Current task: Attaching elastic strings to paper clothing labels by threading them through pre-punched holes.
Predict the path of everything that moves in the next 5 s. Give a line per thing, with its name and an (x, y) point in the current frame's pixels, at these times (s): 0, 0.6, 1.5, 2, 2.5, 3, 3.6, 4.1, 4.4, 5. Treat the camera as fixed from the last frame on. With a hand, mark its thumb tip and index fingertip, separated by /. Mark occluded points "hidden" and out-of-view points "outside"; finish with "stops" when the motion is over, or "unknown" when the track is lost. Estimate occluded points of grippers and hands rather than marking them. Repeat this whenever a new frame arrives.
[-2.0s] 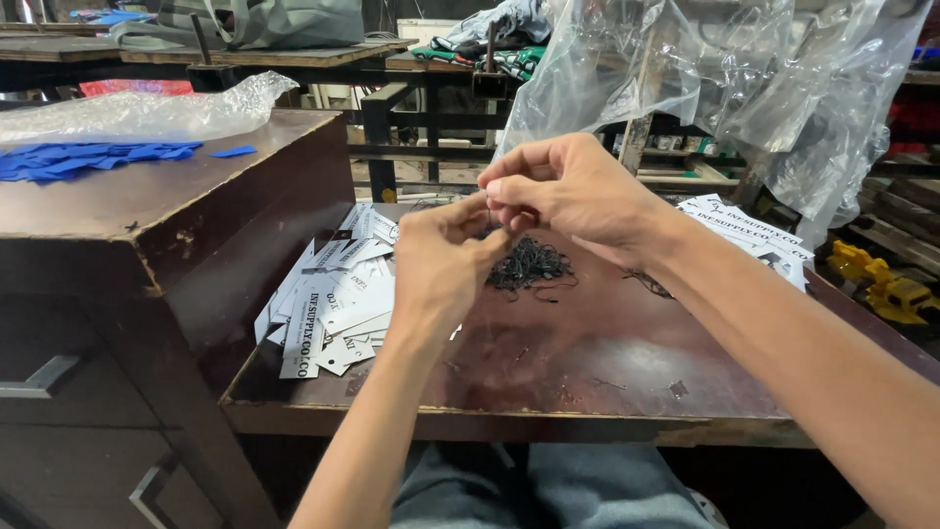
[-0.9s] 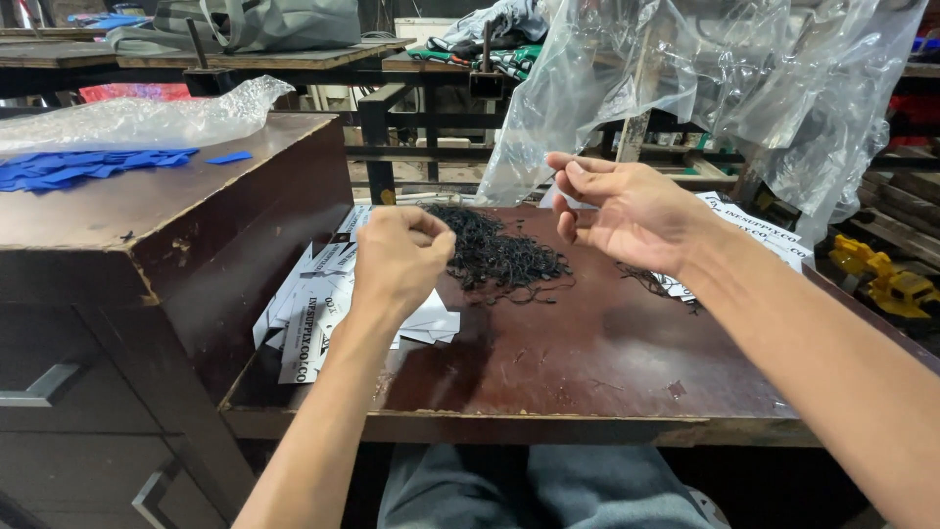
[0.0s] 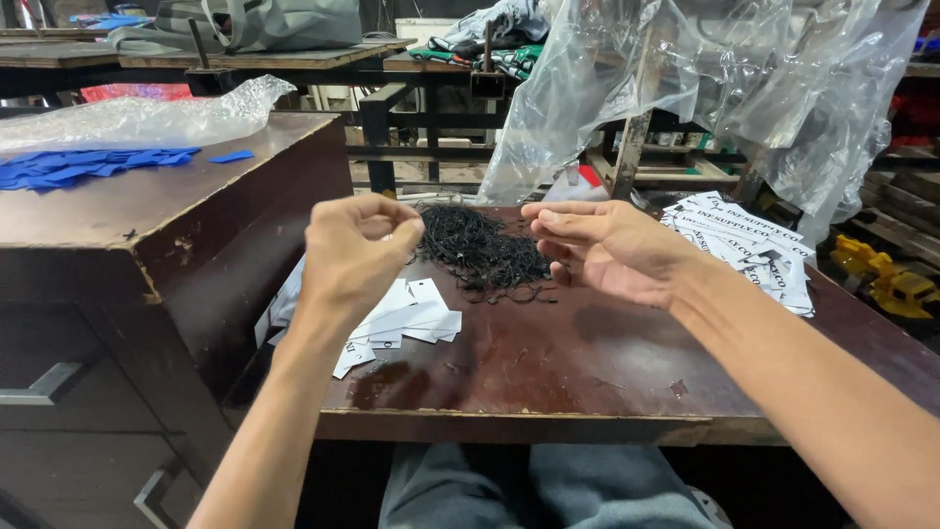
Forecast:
black elastic string: (477, 223) (510, 271) (515, 314) (502, 318) (504, 315) (506, 316) (502, 317) (493, 318) (493, 317) (495, 306)
white printed paper label: hidden hidden hidden hidden hidden hidden hidden (415, 242) (443, 239) (456, 280)
left hand: (413, 226)/(420, 215) (405, 237)/(415, 225) (398, 285)/(395, 269) (386, 270)/(386, 263) (354, 243)/(349, 232) (354, 248)/(355, 239) (357, 238)/(366, 245) (397, 239)/(404, 241) (429, 240)/(439, 245) (453, 278)/(459, 237)
right hand: (543, 219)/(526, 211) (524, 251)/(512, 244) (521, 258)/(511, 254) (512, 269)/(501, 266) (513, 278)/(502, 275) (517, 280)/(506, 277) (504, 287)/(501, 283) (494, 289)/(495, 280) (491, 288)/(492, 280) (497, 280)/(496, 279)

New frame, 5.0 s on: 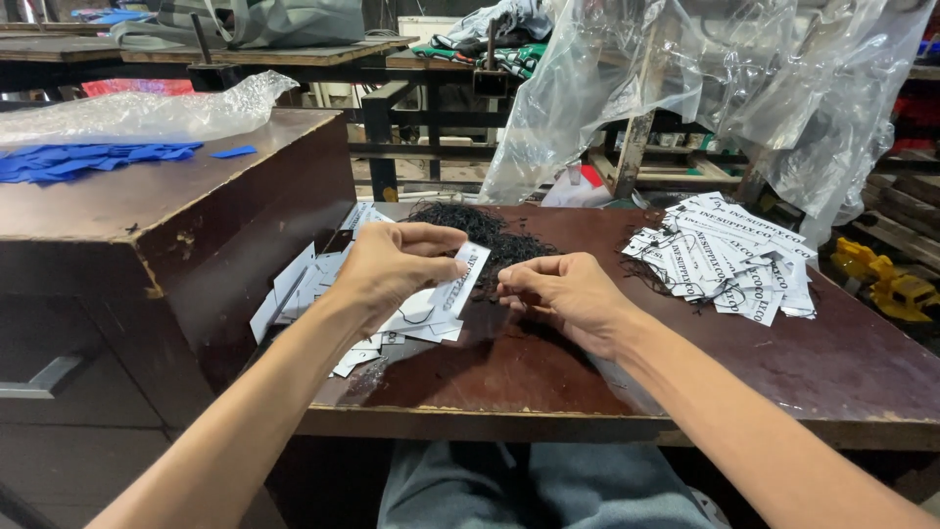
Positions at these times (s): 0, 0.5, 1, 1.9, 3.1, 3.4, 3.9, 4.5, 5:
black elastic string: (498, 306) (501, 300) (503, 297) (503, 300) (497, 275) (495, 265) (492, 241) (530, 231) (670, 196)
white printed paper label: (460, 279) (457, 289) (465, 295) (464, 301) (481, 313) (491, 307) (533, 288) (593, 261) (665, 216)
left hand: (457, 278)/(462, 236) (457, 282)/(474, 252) (464, 284)/(479, 255) (475, 291)/(481, 261) (484, 273)/(491, 272) (484, 269)/(488, 273) (439, 233)/(443, 235) (436, 239)/(441, 238) (476, 260)/(469, 262)
right hand: (500, 280)/(500, 278) (502, 278)/(499, 278) (496, 276)/(491, 276) (502, 276)/(493, 275) (495, 269)/(488, 269) (495, 266)/(491, 263) (541, 247)/(535, 244) (603, 225)/(596, 220) (691, 188)/(687, 190)

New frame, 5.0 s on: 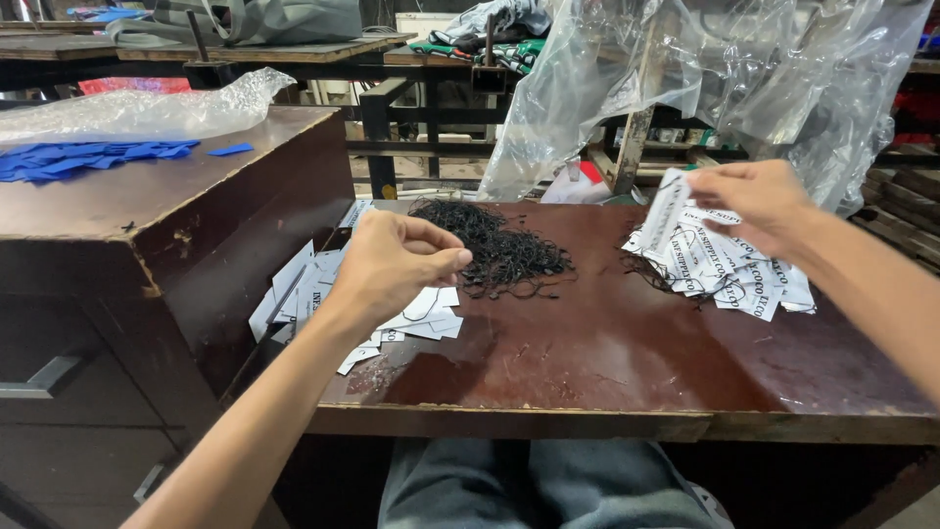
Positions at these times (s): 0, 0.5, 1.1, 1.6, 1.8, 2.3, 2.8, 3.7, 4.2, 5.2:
black elastic string: (413, 314) (413, 314) (413, 314) (413, 314) (413, 314) (377, 316) (370, 324) (401, 309) (433, 298) (438, 296)
white printed paper label: (664, 212) (730, 209) (718, 218) stops
white printed paper label: hidden hidden hidden hidden hidden hidden hidden (350, 253) (368, 229) (423, 277)
left hand: (474, 256)/(467, 259) (436, 269)/(439, 275) (408, 291)/(416, 284) (370, 305)/(383, 296) (377, 302)/(385, 294) (342, 259)/(361, 259) (350, 248)/(349, 232) (376, 232)/(374, 212) (391, 197)/(389, 179) (428, 241)/(432, 222)
right hand: (689, 183)/(686, 185) (771, 194)/(794, 199) (603, 242)/(603, 236) (444, 314)/(438, 309) (424, 309)/(420, 304) (410, 312)/(403, 311) (370, 328)/(363, 330) (400, 274)/(403, 283) (441, 245)/(436, 249) (449, 246)/(438, 253)

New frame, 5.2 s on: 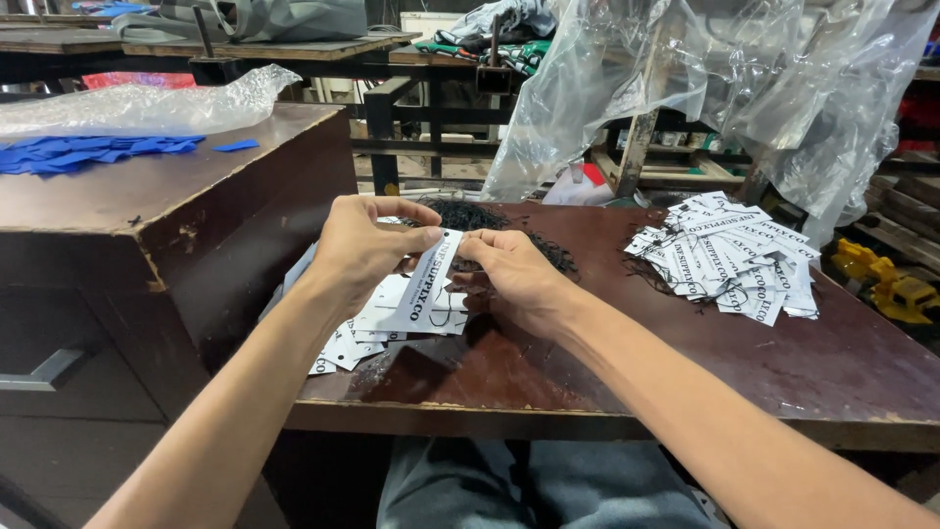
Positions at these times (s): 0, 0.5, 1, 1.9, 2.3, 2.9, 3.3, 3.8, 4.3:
black elastic string: (444, 297) (444, 295) (442, 276) (430, 230) (439, 231) (451, 219) (579, 191) hidden hidden
white printed paper label: (427, 278) (423, 279) (416, 262) (487, 243) (526, 242) (575, 231) (639, 199) (741, 211) (743, 220)
left hand: (432, 241)/(437, 222) (441, 246)/(444, 234) (423, 223)/(434, 216) (399, 220)/(399, 211) (385, 222)/(383, 211) (371, 220)/(369, 210) (412, 245)/(410, 246) (407, 254)/(404, 256) (384, 255)/(384, 262)
right hand: (453, 247)/(442, 253) (450, 250)/(438, 251) (447, 249)/(442, 250) (516, 253)/(519, 243) (559, 244)/(556, 232) (607, 237)/(604, 227) (676, 213)/(663, 207) (769, 216)/(779, 214) (746, 220)/(752, 205)

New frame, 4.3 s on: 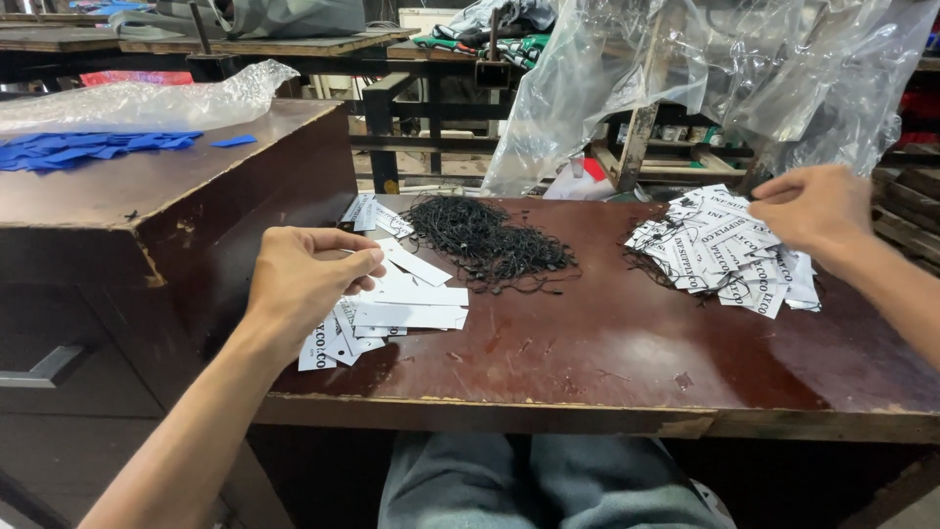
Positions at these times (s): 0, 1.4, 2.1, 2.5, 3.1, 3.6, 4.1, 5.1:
white printed paper label: hidden hidden hidden hidden hidden hidden (319, 320) (343, 314)
left hand: (384, 248)/(384, 255) (359, 300)/(359, 288) (413, 289)/(413, 292) (407, 295)/(408, 300) (326, 265)/(336, 266) (355, 331)/(312, 298) (363, 358)/(312, 315) (347, 337)/(345, 295)
right hand: (746, 212)/(752, 197) (412, 326)/(422, 300) (410, 322)/(424, 303) (412, 325)/(423, 302) (428, 324)/(434, 296) (475, 271)/(474, 260) (551, 262)/(540, 263) (554, 278)/(547, 268)

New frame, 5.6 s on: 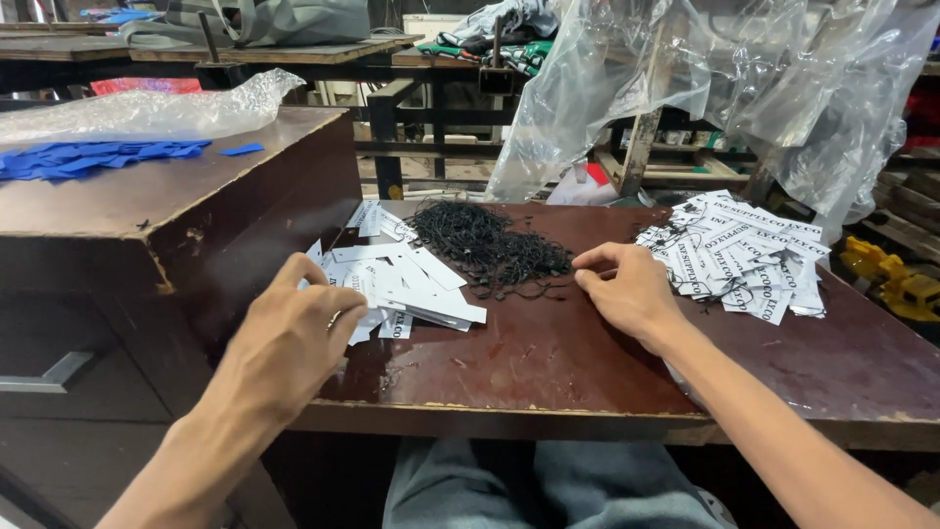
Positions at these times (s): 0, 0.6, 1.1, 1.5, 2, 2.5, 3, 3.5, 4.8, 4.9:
white printed paper label: (350, 312) (321, 280) (394, 266) (412, 248) (448, 272) (455, 274) (459, 310) (493, 313) (500, 316) (502, 314)
left hand: (353, 313)/(363, 314) (348, 273)/(351, 250) (407, 278)/(393, 294) (408, 250)/(431, 239) (461, 259)/(450, 244) (455, 285)/(398, 235) (470, 277)/(470, 261) (507, 271)/(506, 255) (514, 275)/(510, 256) (514, 275)/(509, 256)
right hand: (579, 274)/(574, 263) (551, 277)/(548, 284) (543, 280)/(539, 278) (544, 278)/(543, 277) (566, 262)/(567, 265) (560, 277)/(559, 260) (534, 282)/(537, 275) (514, 289)/(504, 278) (499, 271)/(496, 278) (493, 269)/(495, 281)

